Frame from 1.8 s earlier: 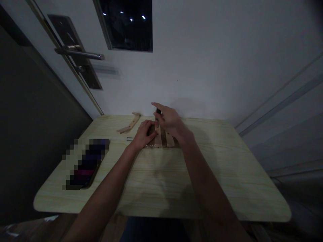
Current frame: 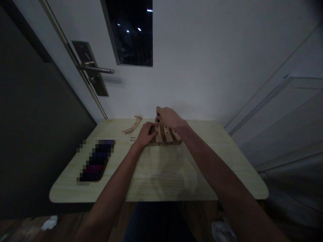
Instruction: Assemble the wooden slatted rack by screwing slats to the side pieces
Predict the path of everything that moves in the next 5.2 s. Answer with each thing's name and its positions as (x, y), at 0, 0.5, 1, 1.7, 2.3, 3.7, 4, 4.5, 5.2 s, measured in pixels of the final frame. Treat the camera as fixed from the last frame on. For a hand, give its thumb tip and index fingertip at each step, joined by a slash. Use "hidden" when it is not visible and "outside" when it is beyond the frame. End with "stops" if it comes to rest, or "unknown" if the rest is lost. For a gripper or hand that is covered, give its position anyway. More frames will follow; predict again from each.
right hand: (158, 118)/(157, 115) (154, 115)/(157, 108) (155, 114)/(161, 113) (157, 118)/(158, 116) (155, 114)/(159, 114) (159, 112)/(154, 109) (156, 115)/(155, 112) (154, 114)/(156, 114) (157, 111)/(162, 111)

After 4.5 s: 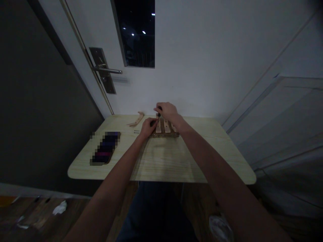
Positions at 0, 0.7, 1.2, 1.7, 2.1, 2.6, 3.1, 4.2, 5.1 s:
right hand: (155, 109)/(157, 109) (158, 107)/(162, 107) (155, 109)/(158, 107) (154, 109)/(156, 105) (155, 107)/(160, 108) (156, 109)/(159, 110) (160, 108)/(161, 105) (154, 109)/(158, 107) (160, 114)/(161, 107)

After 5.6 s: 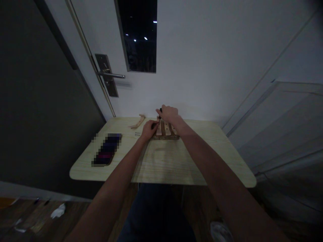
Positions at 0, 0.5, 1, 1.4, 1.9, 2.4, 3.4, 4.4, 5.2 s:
right hand: (157, 110)/(162, 110) (155, 112)/(158, 112) (158, 116)/(158, 116) (160, 116)/(159, 111) (161, 113)/(159, 111) (160, 112)/(156, 110) stops

